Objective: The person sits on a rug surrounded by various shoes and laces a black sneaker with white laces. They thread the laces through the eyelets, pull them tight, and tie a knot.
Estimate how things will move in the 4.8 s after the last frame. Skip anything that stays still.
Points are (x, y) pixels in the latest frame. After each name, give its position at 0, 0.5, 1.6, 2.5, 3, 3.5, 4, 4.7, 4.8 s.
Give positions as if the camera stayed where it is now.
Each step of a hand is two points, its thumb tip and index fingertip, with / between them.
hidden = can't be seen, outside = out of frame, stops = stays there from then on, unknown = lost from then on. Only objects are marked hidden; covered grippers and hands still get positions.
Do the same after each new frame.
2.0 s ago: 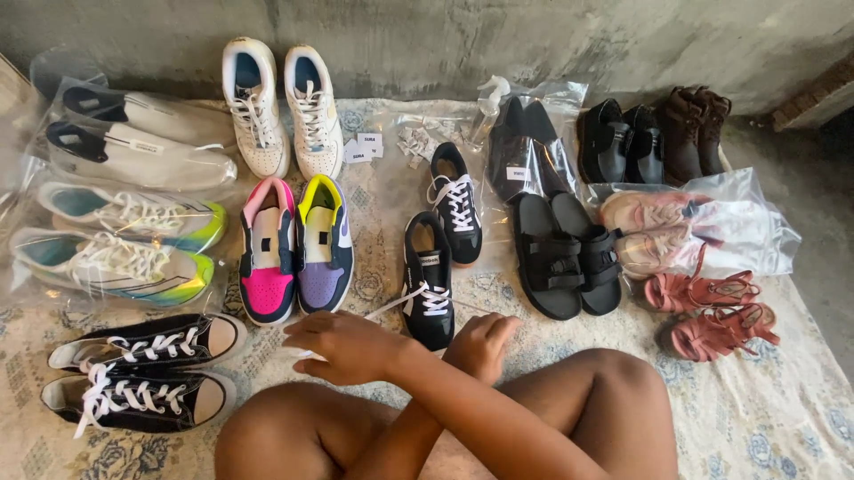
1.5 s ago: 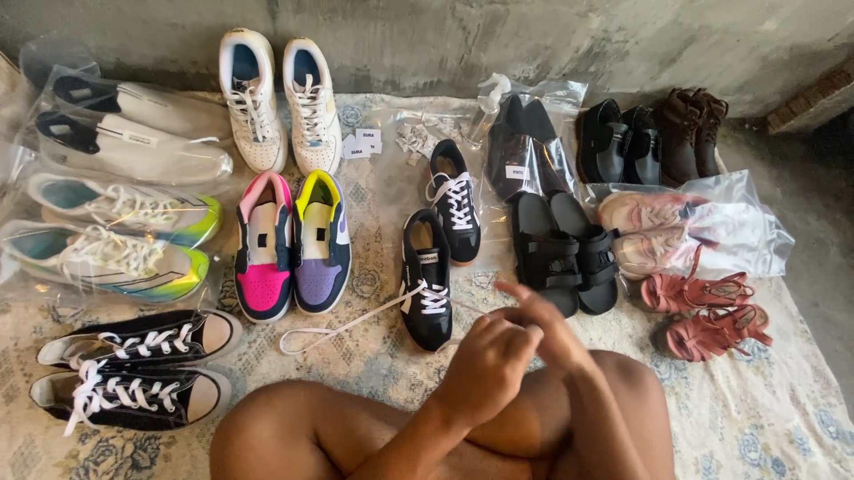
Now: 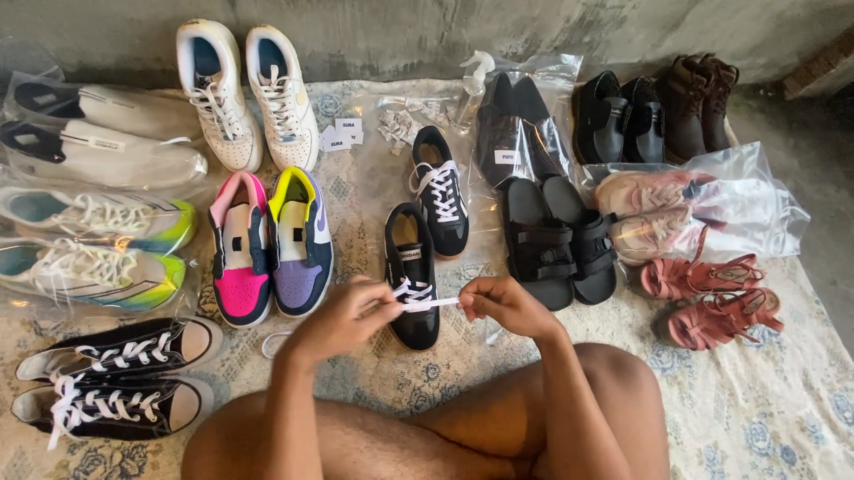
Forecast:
left hand: (394, 309)/(390, 321) (332, 318)/(342, 308) (400, 339)/(389, 299) (408, 309)/(412, 316) (404, 294)/(405, 295) (398, 293)/(399, 295) (402, 287)/(399, 295) (413, 295)/(399, 289) (410, 294)/(400, 289)
right hand: (466, 299)/(463, 312) (482, 298)/(475, 310) (444, 315)/(441, 318) (419, 254)/(407, 240) (405, 258)/(396, 247) (409, 255)/(401, 244) stops

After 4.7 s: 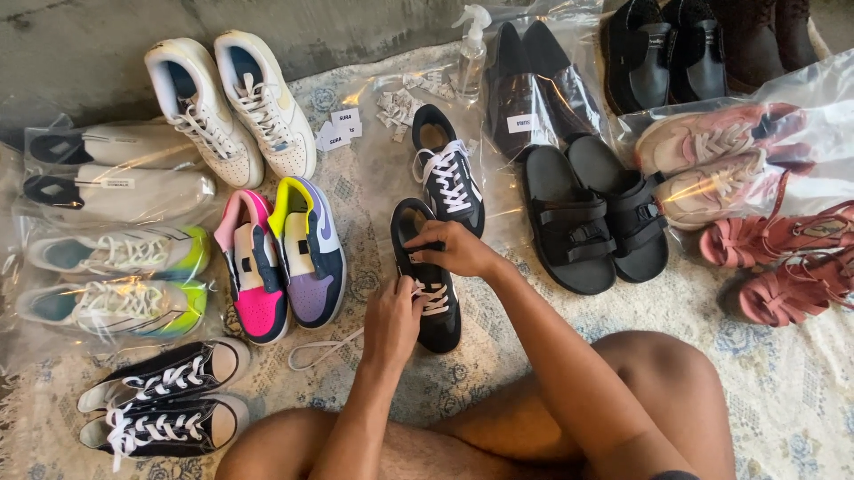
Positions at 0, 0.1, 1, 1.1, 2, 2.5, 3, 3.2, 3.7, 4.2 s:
left hand: (428, 297)/(413, 293) (425, 297)/(413, 294) (402, 279)/(399, 230) (406, 280)/(403, 231) (403, 283)/(411, 235) stops
right hand: (418, 258)/(408, 248) (419, 257)/(408, 247) (416, 257)/(406, 238) (419, 258)/(409, 233) (439, 283)/(442, 280) (506, 241)/(503, 236) (438, 285)/(435, 275) (440, 283)/(440, 272) (486, 245)/(486, 237) (438, 283)/(434, 273)

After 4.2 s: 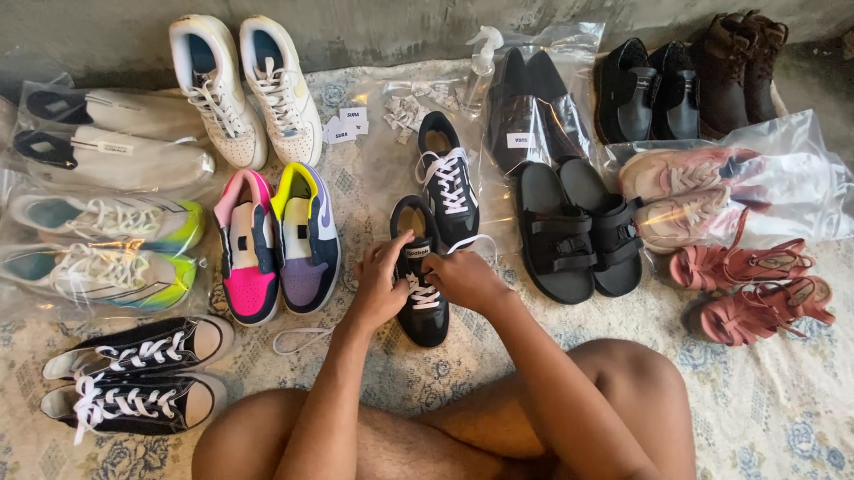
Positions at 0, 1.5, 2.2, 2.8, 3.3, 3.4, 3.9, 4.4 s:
left hand: (400, 279)/(412, 229) (421, 298)/(414, 274) (414, 289)/(410, 290) (418, 289)/(420, 253) (407, 288)/(416, 249) (403, 284)/(403, 255) (414, 292)/(403, 297) (412, 298)/(402, 298)
right hand: (433, 279)/(430, 269) (435, 283)/(432, 270) (460, 264)/(462, 261) (497, 243)/(496, 238) (445, 274)/(444, 260) (434, 281)/(435, 268) (436, 274)/(437, 270) (448, 271)/(452, 272)

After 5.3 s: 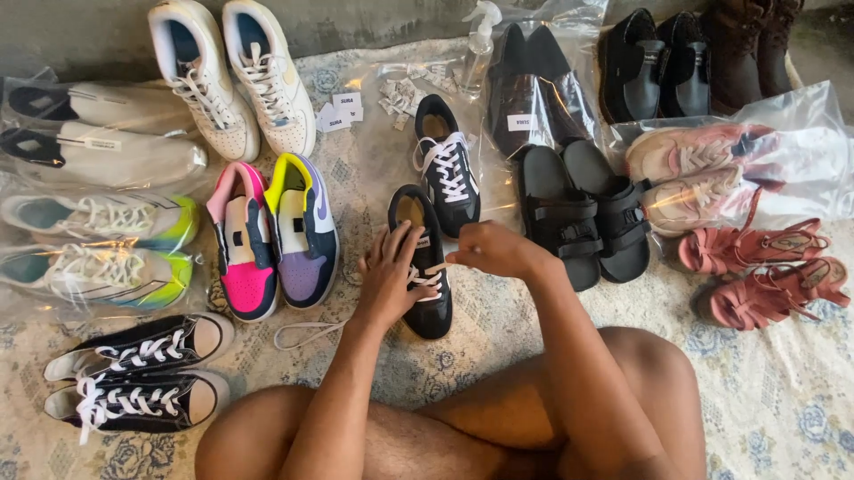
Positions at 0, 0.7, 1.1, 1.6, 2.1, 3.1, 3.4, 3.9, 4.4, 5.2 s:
left hand: (440, 291)/(421, 227) (452, 272)/(445, 261) (372, 243)/(392, 234) (430, 276)/(436, 260) (391, 317)/(377, 338) (362, 336)/(346, 353) (374, 314)/(355, 334) (371, 293)/(355, 305) (394, 287)/(381, 300) (404, 283)/(393, 299)
right hand: (454, 256)/(473, 266) (456, 246)/(464, 256) (452, 255)/(456, 268) (442, 268)/(442, 277) (445, 270)/(451, 278) (489, 266)/(482, 255) (499, 264)/(493, 252) (471, 255)/(464, 251) (453, 260)/(450, 253) (439, 275)/(431, 266)

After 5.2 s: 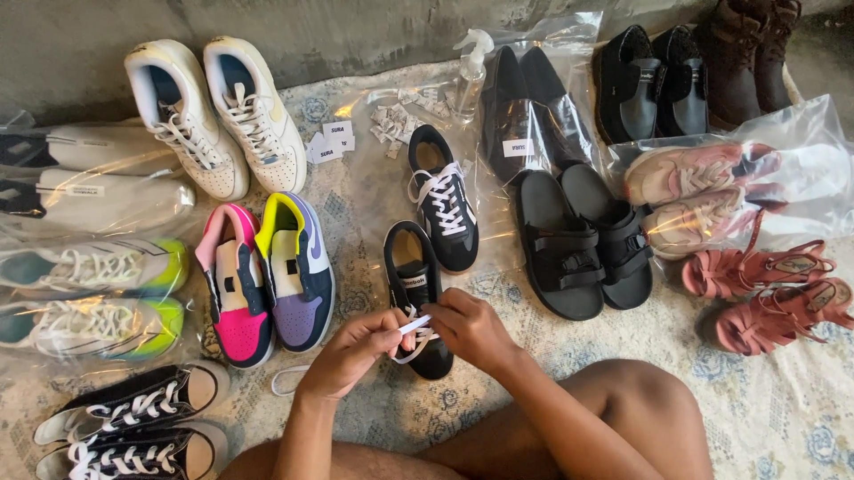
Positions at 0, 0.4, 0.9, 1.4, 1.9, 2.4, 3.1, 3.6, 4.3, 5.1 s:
white shoelace: (418, 328) (426, 328) (448, 344) (442, 322) (440, 320) (441, 320) (418, 316) stops
left hand: (397, 338)/(387, 354) (403, 361)/(393, 376) (437, 345)/(434, 345) (427, 306)/(433, 295) (432, 310)/(437, 297) (431, 309)/(437, 299) (393, 308)/(396, 309) (387, 310)/(387, 317) stops
right hand: (434, 316)/(426, 308) (459, 298)/(454, 290) (469, 294)/(463, 284) (448, 297)/(448, 287) (448, 299)/(448, 290) (436, 302)/(442, 291) (446, 317)/(444, 310) (476, 312)/(512, 314) (425, 311)/(434, 309) (430, 310)/(450, 323)

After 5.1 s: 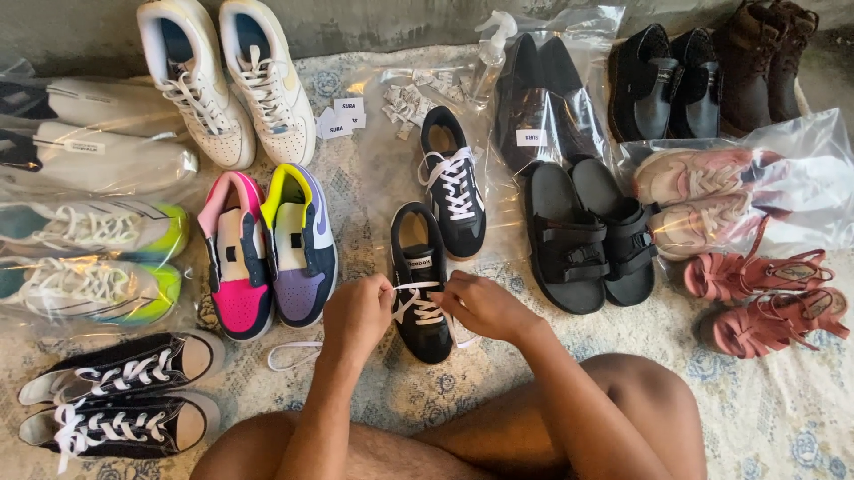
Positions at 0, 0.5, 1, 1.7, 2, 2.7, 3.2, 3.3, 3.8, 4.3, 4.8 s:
left hand: (388, 296)/(389, 300) (379, 303)/(381, 310) (354, 310)/(363, 315) (290, 329)/(291, 330) (400, 279)/(401, 277) (430, 282)/(418, 284) (407, 280)/(402, 282) (404, 281)/(396, 285) (381, 291)/(371, 300) (365, 293)/(356, 297) (427, 282)/(424, 282)
right hand: (438, 297)/(456, 312) (440, 316)/(457, 314) (437, 277)/(451, 277) (443, 286)/(450, 280) (450, 293)/(452, 282) (455, 286)/(450, 273) (462, 278)/(458, 275) (464, 275)/(456, 272) (458, 276)/(454, 264) (449, 282)/(445, 269) (452, 287)/(450, 270)

